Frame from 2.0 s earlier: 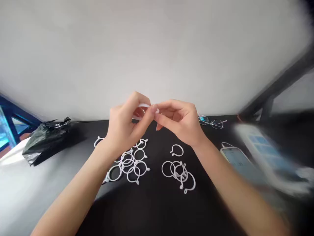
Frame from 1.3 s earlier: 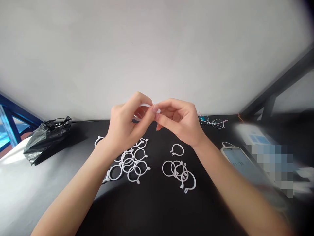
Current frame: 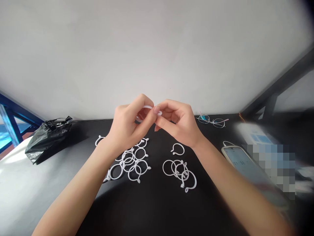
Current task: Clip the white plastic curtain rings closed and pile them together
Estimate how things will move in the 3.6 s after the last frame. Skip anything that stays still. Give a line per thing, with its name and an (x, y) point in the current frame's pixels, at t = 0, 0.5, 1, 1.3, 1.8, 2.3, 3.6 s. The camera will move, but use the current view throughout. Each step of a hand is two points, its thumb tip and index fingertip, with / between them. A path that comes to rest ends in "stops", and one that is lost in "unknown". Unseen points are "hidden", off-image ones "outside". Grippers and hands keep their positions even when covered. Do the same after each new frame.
white plastic curtain ring: (148, 112) (149, 114) (149, 113) (149, 113) (152, 114) (155, 114) (159, 122)
left hand: (158, 110)/(152, 117) (156, 112)/(152, 118) (156, 112)/(151, 117) (156, 112)/(151, 119) (160, 111)/(150, 115) (156, 110)/(155, 113) (161, 117)/(160, 122)
right hand: (152, 120)/(153, 117) (150, 121)/(153, 120) (150, 121)/(152, 121) (151, 121)/(151, 120) (153, 113)/(155, 113) (156, 112)/(157, 111) (159, 104)/(154, 118)

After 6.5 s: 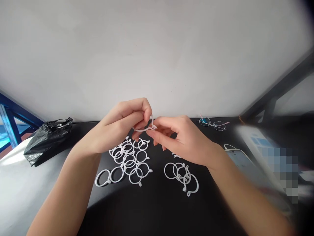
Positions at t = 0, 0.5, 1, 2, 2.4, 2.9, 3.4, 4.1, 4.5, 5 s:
white plastic curtain ring: (144, 123) (145, 120) (144, 122) (145, 142) hidden hidden hidden hidden hidden hidden
white plastic curtain ring: (177, 155) (177, 155) (176, 153) (175, 151) (160, 132) (160, 115) (163, 119) stops
left hand: (146, 117)/(145, 125) (148, 117)/(155, 119) (148, 106)/(146, 124) (152, 153)/(146, 144) (164, 144)/(158, 138) (168, 122)/(166, 112) (170, 126)/(170, 116) (170, 127)/(165, 123) (169, 127)/(165, 121) (168, 126)/(163, 125)
right hand: (149, 135)/(158, 142) (150, 127)/(159, 140) (145, 130)/(150, 142) (178, 149)/(177, 148) (158, 130)/(159, 130) (161, 114)/(166, 121) (162, 113)/(162, 114) (161, 114)/(161, 117) stops

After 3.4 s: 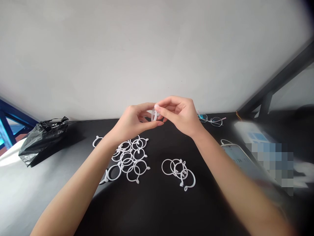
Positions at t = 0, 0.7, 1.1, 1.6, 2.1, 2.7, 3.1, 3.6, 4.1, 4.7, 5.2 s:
white plastic curtain ring: (156, 114) (156, 115) (156, 115) (156, 114) (139, 138) (137, 139) (136, 139) (149, 153) stops
white plastic curtain ring: (168, 167) (168, 167) (168, 167) (168, 167) (171, 182) (173, 189) (173, 189) (176, 191) (173, 160) (150, 118) (149, 114)
white plastic curtain ring: (177, 167) (177, 167) (177, 167) (177, 167) (178, 171) (181, 162) stops
left hand: (164, 122)/(165, 112) (164, 123)/(160, 119) (163, 123)/(161, 118) (163, 122)/(159, 121) (139, 144)/(139, 140) (133, 145)/(139, 138) (135, 146)/(139, 137) (172, 192)/(176, 187) (170, 164)/(170, 165) (151, 109)/(141, 115) (149, 106)/(147, 112)
right hand: (155, 108)/(156, 110) (155, 110)/(155, 113) (155, 109)/(156, 112) (156, 108)/(158, 112) (164, 170)/(167, 170) (164, 177)/(163, 167) (166, 167)/(165, 160) (176, 149)/(174, 148) (177, 146)/(175, 146) (161, 122)/(154, 113) (150, 117)/(150, 118)

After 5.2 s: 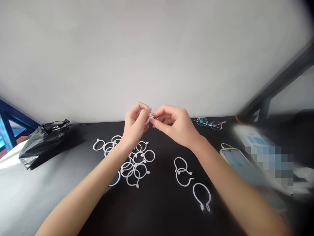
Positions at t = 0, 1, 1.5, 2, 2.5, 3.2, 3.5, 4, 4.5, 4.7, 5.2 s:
white plastic curtain ring: (150, 118) (143, 124) (144, 143) hidden hidden hidden hidden hidden hidden hidden hidden
white plastic curtain ring: (181, 165) (181, 165) (180, 165) (166, 153) (161, 118) (147, 112) (149, 114) (138, 138) (141, 144) hidden hidden
white plastic curtain ring: (184, 178) (184, 178) (184, 178) (184, 178) (184, 178) (184, 178) (184, 178) (184, 178) (184, 178) (184, 178) (172, 179)
left hand: (150, 110)/(148, 117) (136, 107)/(146, 126) (149, 152)/(145, 144) (144, 151)/(145, 145) (165, 128)/(167, 115) (154, 118)/(151, 108) (157, 119)/(156, 113) (140, 141)/(143, 135) (145, 146)/(150, 138) (173, 174)/(170, 168) (167, 168)/(164, 173)
right hand: (151, 121)/(151, 123) (144, 127)/(150, 134) (176, 162)/(174, 147) (169, 151)/(169, 148) (156, 120)/(158, 122) (154, 119)/(151, 116) (159, 116)/(153, 120) (158, 114)/(156, 109) (159, 114)/(157, 114) (161, 112)/(159, 114) (161, 113)/(160, 116)

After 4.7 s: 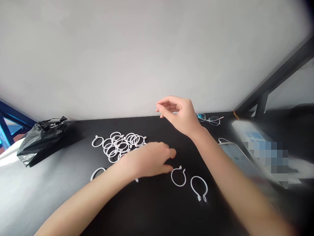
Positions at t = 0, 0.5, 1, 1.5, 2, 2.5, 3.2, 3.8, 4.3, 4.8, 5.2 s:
white plastic curtain ring: (178, 177) (169, 172) (148, 119) (149, 112) (148, 113) (139, 140) (139, 141) hidden hidden hidden hidden
white plastic curtain ring: (199, 186) (199, 186) (199, 186) (199, 186) (199, 186) (199, 186) (199, 186) (199, 187) (166, 130) (160, 113) (160, 114)
left hand: (171, 167)/(169, 162) (165, 162)/(163, 167) (152, 113)/(153, 117) (157, 116)/(159, 108) (156, 116)/(159, 110) (138, 150)/(146, 142) (134, 151)/(144, 140) (192, 202)/(194, 191) (166, 136)/(159, 143) (158, 118)/(148, 128) (159, 112)/(153, 118)
right hand: (158, 107)/(156, 109) (158, 108)/(157, 111) (154, 114)/(152, 115) (157, 106)/(155, 109) (155, 107)/(155, 112) (160, 102)/(159, 103) (159, 104)/(159, 107) (157, 106)/(157, 109) (157, 105)/(158, 109) (158, 101)/(175, 117) (162, 100)/(170, 122)

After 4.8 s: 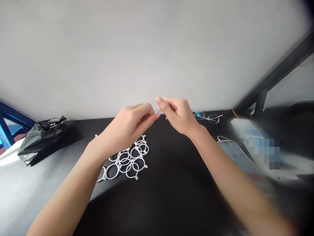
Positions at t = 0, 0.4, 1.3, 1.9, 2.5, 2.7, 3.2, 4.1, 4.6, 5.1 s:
white plastic curtain ring: (158, 110) (158, 111) (153, 115) (154, 118) (152, 118) (153, 117) (153, 116) (148, 111) (148, 111) (142, 111)
left hand: (156, 116)/(147, 125) (157, 109)/(151, 116) (149, 111)/(144, 128) (150, 113)/(145, 129) (148, 114)/(142, 127) (148, 114)/(141, 127) (151, 113)/(141, 128) (148, 104)/(146, 123) (150, 104)/(141, 124) (153, 109)/(152, 119)
right hand: (157, 98)/(173, 115) (160, 98)/(168, 119) (152, 105)/(148, 124) (154, 107)/(154, 128) (154, 110)/(156, 129) (156, 110)/(153, 128) (158, 110)/(156, 128) (150, 109)/(155, 122) (150, 110)/(154, 123) (153, 106)/(160, 120)

